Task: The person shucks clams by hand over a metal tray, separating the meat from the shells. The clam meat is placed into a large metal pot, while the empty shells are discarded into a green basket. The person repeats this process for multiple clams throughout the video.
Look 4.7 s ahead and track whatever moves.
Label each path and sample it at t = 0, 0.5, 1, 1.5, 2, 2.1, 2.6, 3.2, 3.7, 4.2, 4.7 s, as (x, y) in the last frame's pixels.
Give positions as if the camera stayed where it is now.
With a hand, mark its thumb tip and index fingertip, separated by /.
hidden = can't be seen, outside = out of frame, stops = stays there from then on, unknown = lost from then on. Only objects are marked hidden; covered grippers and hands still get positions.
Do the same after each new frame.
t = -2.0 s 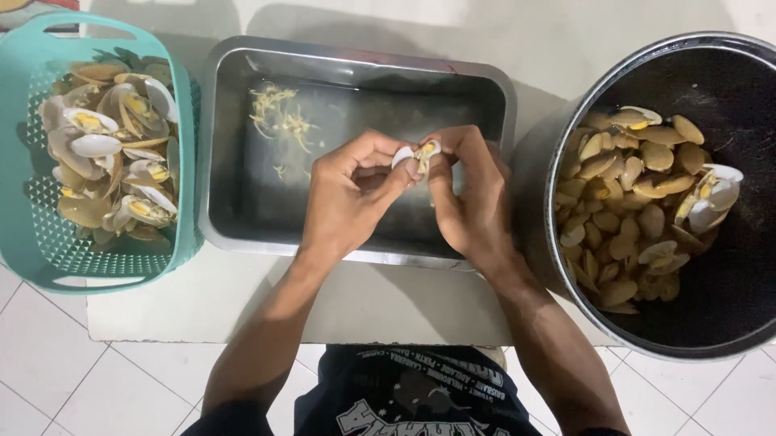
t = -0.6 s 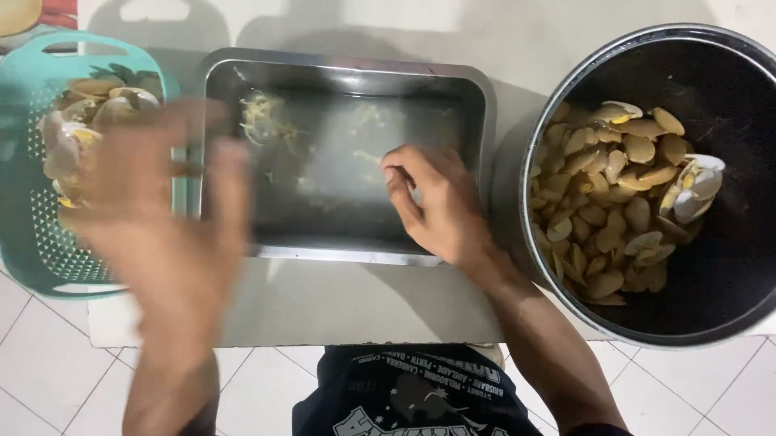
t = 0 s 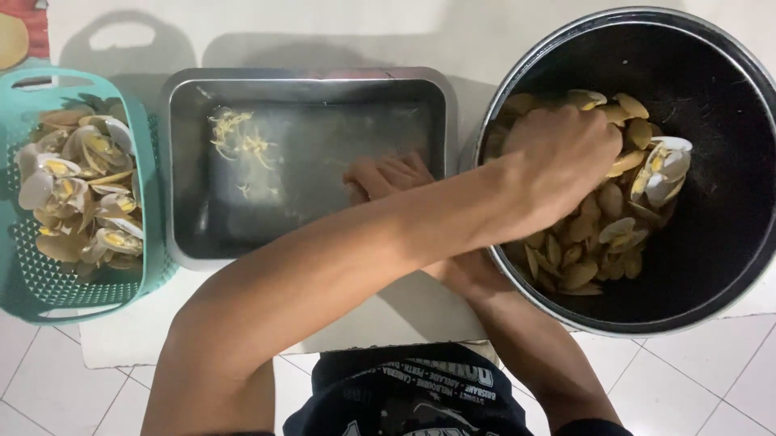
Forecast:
small tan clam with white inner shell: hidden hidden (583, 139) (324, 143) (330, 153) (330, 152) (330, 153) (341, 163) (330, 166) (335, 183) (340, 170)
left hand: (561, 165)/(574, 167) (556, 183)/(558, 189) (581, 160)/(589, 151) (344, 156)/(334, 140) (332, 166)/(339, 146) (330, 166)/(338, 145) (333, 169)/(338, 146) (338, 174)/(339, 152) (319, 165)/(321, 152) (334, 184)/(337, 172) (339, 177)/(339, 160)
right hand: (372, 207)/(365, 197) (344, 186)/(359, 195) (416, 181)/(401, 197) (347, 179)/(353, 145) (341, 171)/(334, 146) (341, 171)/(332, 146) (340, 173)/(328, 148) (360, 167)/(342, 148) (361, 166)/(353, 132) (348, 182)/(338, 168) (358, 166)/(359, 161)

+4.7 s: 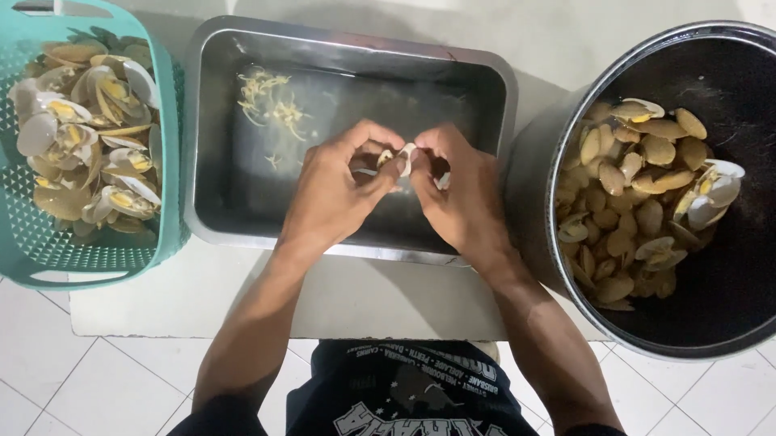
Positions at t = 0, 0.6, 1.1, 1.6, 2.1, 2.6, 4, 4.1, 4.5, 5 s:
small tan clam with white inner shell: (398, 159) (392, 155) (380, 159) (398, 155) stops
left hand: (398, 166)/(401, 147) (390, 161)/(396, 154) (374, 159)/(380, 159) (397, 158)/(400, 144) (400, 159)/(404, 147) (403, 152)/(403, 144) (399, 150)/(398, 156) (399, 149)/(398, 155) (398, 151)/(396, 153) (388, 145)/(392, 146)

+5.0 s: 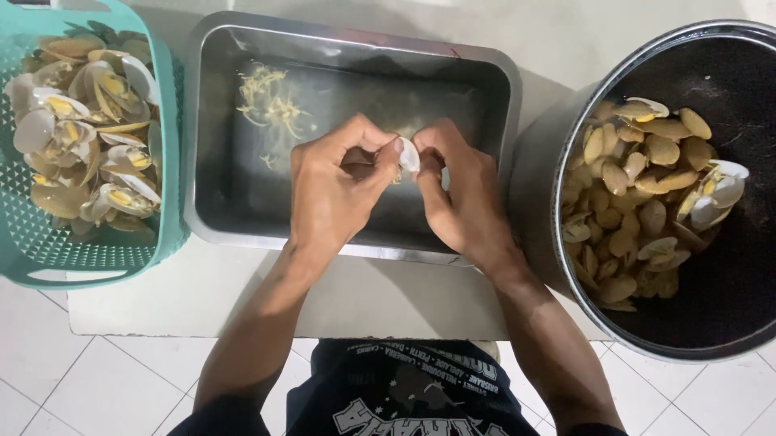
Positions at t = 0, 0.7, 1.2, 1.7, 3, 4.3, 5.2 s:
small tan clam with white inner shell: (405, 156) (408, 159) (404, 159) (389, 145) (409, 159) (412, 156) (402, 147)
left hand: (391, 145)/(395, 147) (401, 150)/(401, 153) (406, 154)/(406, 156) (382, 148)/(385, 144) (399, 149)/(401, 151) (410, 154)/(402, 142) (393, 151)/(386, 139)
right hand: (429, 157)/(413, 158) (415, 158)/(414, 160) (424, 153)/(416, 158) (418, 169)/(415, 163) (423, 161)/(413, 158) (428, 144)/(419, 140) (446, 133)/(433, 138)

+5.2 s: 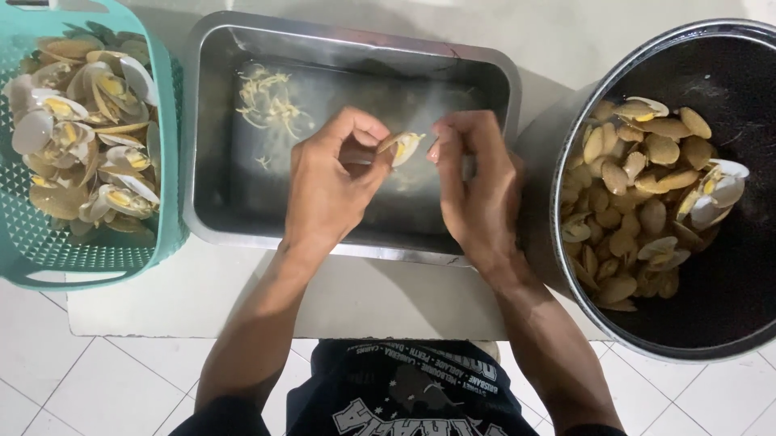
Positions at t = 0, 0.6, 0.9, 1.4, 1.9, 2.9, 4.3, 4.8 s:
small tan clam with white inner shell: (401, 147) (395, 152) (403, 156) (390, 153) (399, 157) (387, 135) (412, 151) (411, 147)
left hand: (392, 150)/(385, 138) (384, 159)/(387, 150) (400, 161)/(398, 153) (385, 157)/(383, 151) (391, 155)/(390, 151) (383, 138)/(376, 135) (403, 156)/(397, 148) (407, 154)/(401, 148)
right hand: (445, 132)/(433, 138) (405, 159)/(415, 142) (419, 152)/(423, 147) (434, 162)/(431, 165) (414, 150)/(418, 143) (423, 162)/(425, 169) (434, 153)/(429, 154) (428, 147)/(427, 155)

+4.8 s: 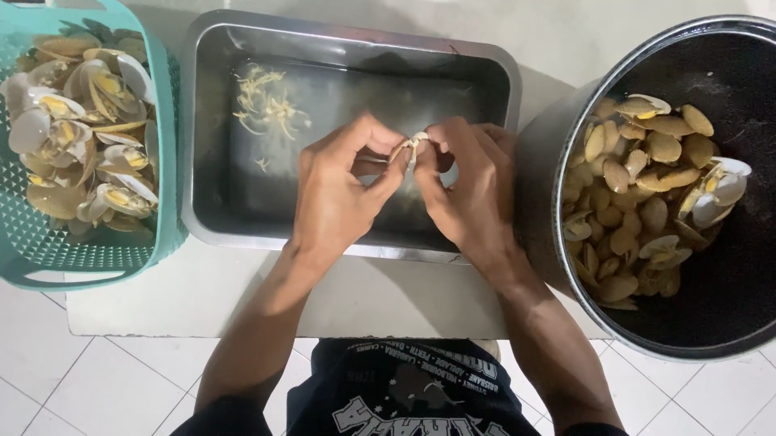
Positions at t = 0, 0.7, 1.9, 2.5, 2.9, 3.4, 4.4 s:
small tan clam with white inner shell: (412, 147) (392, 130) (386, 153) (407, 155) (407, 155) (388, 166) (405, 153)
left hand: (408, 153)/(402, 148) (389, 136)/(377, 136) (381, 153)/(381, 151) (399, 157)/(398, 151) (396, 160)/(396, 153) (376, 167)/(378, 157) (401, 155)/(406, 139)
right hand: (429, 146)/(428, 154) (427, 151)/(425, 161) (438, 177)/(432, 174) (417, 155)/(419, 149) (422, 150)/(422, 156) (437, 189)/(431, 165) (417, 142)/(422, 160)

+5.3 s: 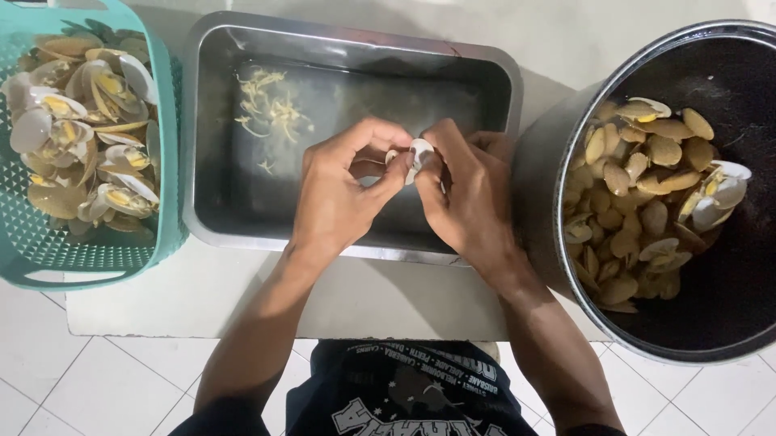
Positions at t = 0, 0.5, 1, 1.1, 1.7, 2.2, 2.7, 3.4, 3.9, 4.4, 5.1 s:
small tan clam with white inner shell: (413, 157) (411, 156) (415, 156) (412, 156) (391, 180) (405, 157) (405, 153) (413, 158) stops
left hand: (410, 158)/(412, 144) (411, 157)/(413, 144) (410, 157)/(412, 143) (408, 155)/(410, 140) (378, 176)/(385, 171) (399, 148)/(401, 147) (397, 143)/(398, 139) (405, 151)/(404, 151) (405, 149)/(400, 141) (408, 151)/(403, 136) (412, 156)/(410, 148)
right hand: (431, 151)/(424, 164) (431, 152)/(422, 162) (433, 152)/(423, 165) (430, 150)/(421, 160) (429, 198)/(413, 185) (411, 152)/(411, 154) (420, 159)/(406, 150) (426, 164)/(413, 155) (431, 144)/(414, 137) (432, 146)/(420, 133) (433, 149)/(422, 146)

